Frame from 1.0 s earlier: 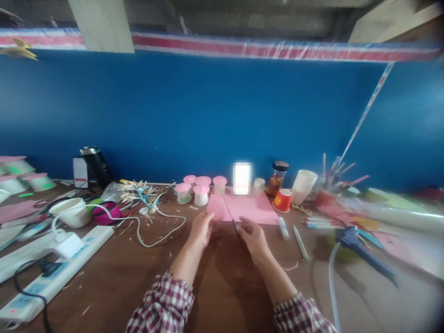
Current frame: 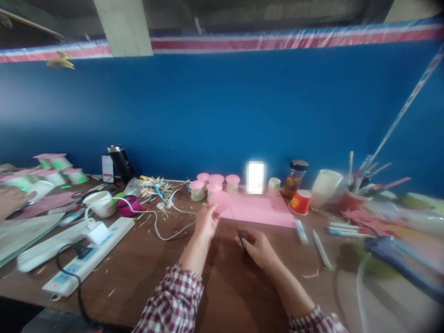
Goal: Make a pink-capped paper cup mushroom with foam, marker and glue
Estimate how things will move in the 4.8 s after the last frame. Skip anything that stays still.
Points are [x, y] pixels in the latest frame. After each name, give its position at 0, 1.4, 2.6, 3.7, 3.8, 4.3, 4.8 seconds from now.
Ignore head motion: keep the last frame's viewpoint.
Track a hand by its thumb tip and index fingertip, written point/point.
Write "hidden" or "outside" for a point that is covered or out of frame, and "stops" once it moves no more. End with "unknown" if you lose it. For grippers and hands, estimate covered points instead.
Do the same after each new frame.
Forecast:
pink foam circle (mushroom cap): [220, 203] [225, 207] [226, 207] [220, 204] [221, 204] [227, 205] [240, 215]
black-handled scissors: [241, 238] [240, 236] [241, 237] [249, 223] [253, 224] [262, 223] [260, 228]
left hand: [218, 202]/[213, 203] [226, 207]/[223, 207] [227, 207]/[223, 207] [219, 204]/[215, 203] [219, 204]/[215, 203] [224, 206]/[219, 205] [238, 215]/[234, 209]
right hand: [234, 238]/[233, 233] [234, 237]/[232, 232] [235, 238]/[233, 234] [249, 234]/[252, 235] [255, 233]/[257, 233] [264, 229]/[266, 227] [272, 226]/[273, 219]

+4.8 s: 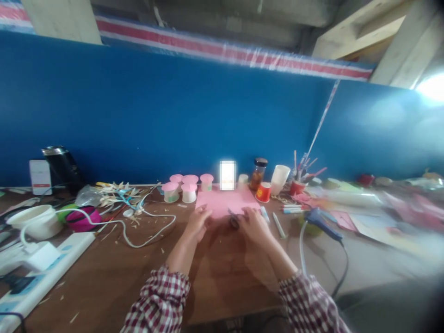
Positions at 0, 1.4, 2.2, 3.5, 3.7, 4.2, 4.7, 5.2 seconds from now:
pink foam circle (mushroom cap): [216, 209] [218, 239] [218, 239] [218, 239] [218, 239] [217, 235] [216, 232] [214, 233]
white and blue glue stick: [265, 215] [226, 218] [231, 218] [234, 213] [248, 209] [236, 222] [228, 226] [218, 230]
left hand: [214, 210]/[210, 205] [220, 208]/[220, 201] [232, 219]/[233, 214] [237, 220]/[233, 212] [224, 219]/[223, 216] [210, 234]/[210, 229] [210, 233]/[208, 232] [210, 236]/[209, 236]
right hand: [243, 215]/[244, 209] [231, 222]/[230, 221] [234, 216]/[232, 215] [239, 215]/[237, 213] [250, 210]/[249, 214] [236, 217]/[235, 217] [226, 230]/[226, 223] [218, 233]/[216, 224]

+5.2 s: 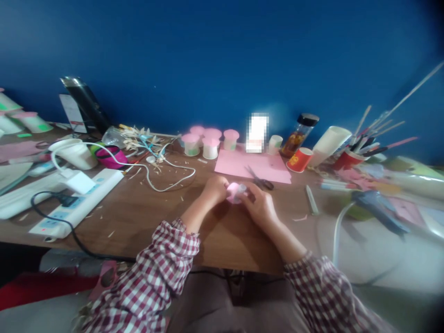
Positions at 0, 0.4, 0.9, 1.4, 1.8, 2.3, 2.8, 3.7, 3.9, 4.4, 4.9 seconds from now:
pink foam circle (mushroom cap): [234, 192] [234, 193] [235, 193] [234, 193] [234, 193] [235, 193] [236, 193] [237, 191] [240, 183] [242, 178] [248, 177]
white and blue glue stick: [240, 191] [239, 192] [243, 189] [239, 190] [240, 190] [244, 190] [246, 189] [267, 182] [279, 184] [276, 191] [283, 185]
left hand: [230, 195]/[229, 195] [229, 193]/[228, 195] [229, 194]/[227, 196] [231, 191]/[229, 196] [231, 191]/[229, 196] [230, 192]/[228, 195] [229, 192]/[228, 196] [230, 190]/[228, 193] [236, 182]/[233, 183] [240, 175]/[233, 177] [247, 181]/[244, 183]
right hand: [240, 194]/[238, 185] [239, 195]/[236, 186] [242, 191]/[242, 183] [239, 193]/[236, 186] [239, 194]/[237, 187] [242, 193]/[241, 187] [243, 192]/[242, 186] [264, 185]/[264, 180] [279, 186]/[275, 181] [271, 190]/[270, 183] [253, 184]/[254, 192]

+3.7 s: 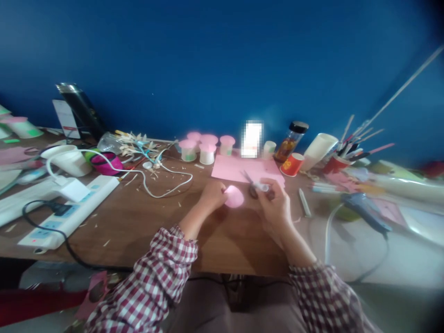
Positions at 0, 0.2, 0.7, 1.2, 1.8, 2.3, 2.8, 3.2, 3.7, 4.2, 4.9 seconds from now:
pink foam circle (mushroom cap): [233, 196] [236, 188] [238, 183] [243, 183] [245, 185] [245, 183] stops
white and blue glue stick: [262, 187] [274, 189] [271, 195] [278, 189] stops
left hand: [227, 194]/[224, 198] [232, 186]/[230, 188] [236, 180]/[229, 182] [243, 186]/[240, 188] [243, 186]/[241, 188] [244, 185]/[240, 188] [241, 186]/[239, 188] [243, 188]/[240, 186] [245, 188]/[242, 187] stops
right hand: [259, 190]/[259, 185] [274, 190]/[270, 186] [266, 194]/[265, 187] [249, 189]/[250, 196] [249, 187]/[248, 195] [250, 187]/[249, 194] [252, 185]/[251, 192] [250, 186]/[249, 193] [249, 187]/[247, 193] [254, 186]/[253, 192] [250, 186]/[251, 191]

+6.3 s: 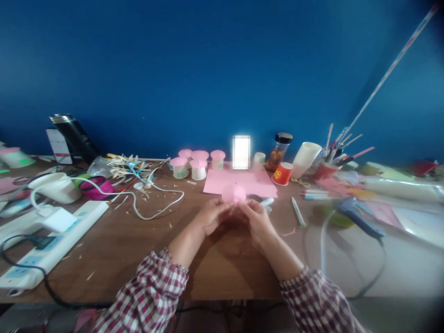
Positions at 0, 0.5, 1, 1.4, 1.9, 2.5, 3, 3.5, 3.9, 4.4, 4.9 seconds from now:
left hand: [236, 204]/[234, 201] [237, 204]/[233, 195] [236, 202]/[234, 192] [234, 199]/[234, 191] [237, 202]/[233, 193] [238, 205]/[233, 191] [238, 205]/[232, 190] [239, 206]/[231, 189] stops
right hand: [239, 201]/[244, 206] [237, 203]/[240, 201] [235, 205]/[241, 198] [238, 203]/[243, 198] [236, 204]/[242, 198] [238, 203]/[242, 197] [239, 202]/[244, 197] [240, 202]/[245, 198] [240, 202]/[244, 198] [240, 202]/[246, 198] [238, 205]/[242, 197]

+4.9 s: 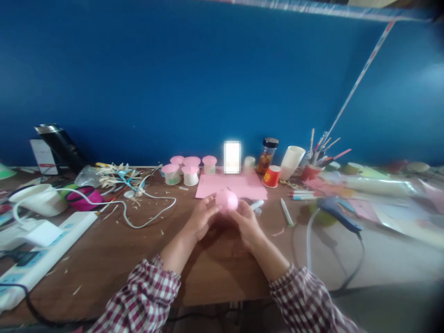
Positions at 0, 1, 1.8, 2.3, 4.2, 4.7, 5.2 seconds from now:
pink foam circle (mushroom cap): [226, 201] [248, 184] [248, 184] hidden hidden hidden [247, 186]
small white paper cup with green markings: [249, 165] [249, 165] [246, 162] [222, 173] [220, 190] stops
left hand: [223, 204]/[219, 192] [216, 195]/[220, 194] [219, 196]/[224, 197] [209, 188]/[212, 187] [211, 192]/[213, 188] stops
right hand: [228, 208]/[232, 201] [255, 169]/[257, 168] [246, 164]/[247, 157] [231, 172]/[232, 156] unknown

